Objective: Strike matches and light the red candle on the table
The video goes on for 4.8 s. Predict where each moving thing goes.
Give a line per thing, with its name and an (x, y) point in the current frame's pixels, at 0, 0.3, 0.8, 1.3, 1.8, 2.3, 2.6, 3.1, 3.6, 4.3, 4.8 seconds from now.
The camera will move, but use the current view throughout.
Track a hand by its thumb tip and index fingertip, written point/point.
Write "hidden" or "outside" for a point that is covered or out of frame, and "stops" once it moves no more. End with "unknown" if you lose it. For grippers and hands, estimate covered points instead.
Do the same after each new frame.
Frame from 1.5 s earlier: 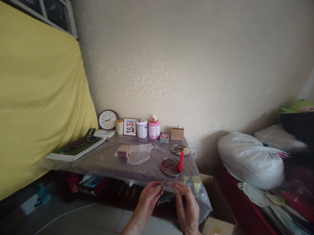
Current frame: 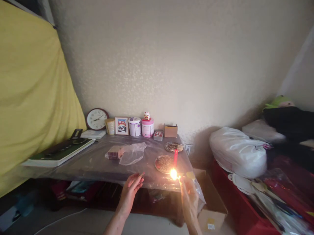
wooden matchstick: (177, 177) (177, 178) (176, 177) (178, 174) (182, 157) (183, 149) (183, 145) (184, 147) (184, 147) (182, 148) (180, 149)
right hand: (182, 180)/(179, 182) (182, 180)/(180, 181) (181, 181)/(180, 182) (183, 177)/(184, 177) (188, 160)/(188, 160) (187, 150)/(189, 151) (187, 147)/(189, 148) (188, 151)/(190, 150) (189, 150)/(189, 150) (186, 150)/(185, 152) (185, 150)/(183, 153)

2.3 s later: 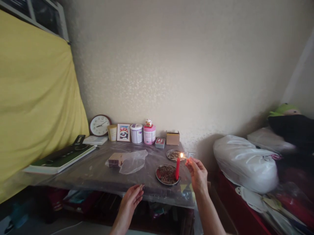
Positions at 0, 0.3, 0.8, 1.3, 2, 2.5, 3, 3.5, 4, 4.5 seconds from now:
wooden matchstick: (185, 158) (185, 154) (186, 157) (186, 156) (184, 157) (182, 158) (182, 158) (183, 159) (186, 156) (201, 157)
right hand: (189, 159)/(191, 160) (190, 157)/(192, 157) (191, 160)/(193, 160) (191, 160)/(191, 160) (189, 159)/(188, 161) (187, 160)/(185, 162) (187, 160)/(185, 162) (187, 160)/(185, 162) (193, 159)/(192, 162) (205, 161)/(202, 163)

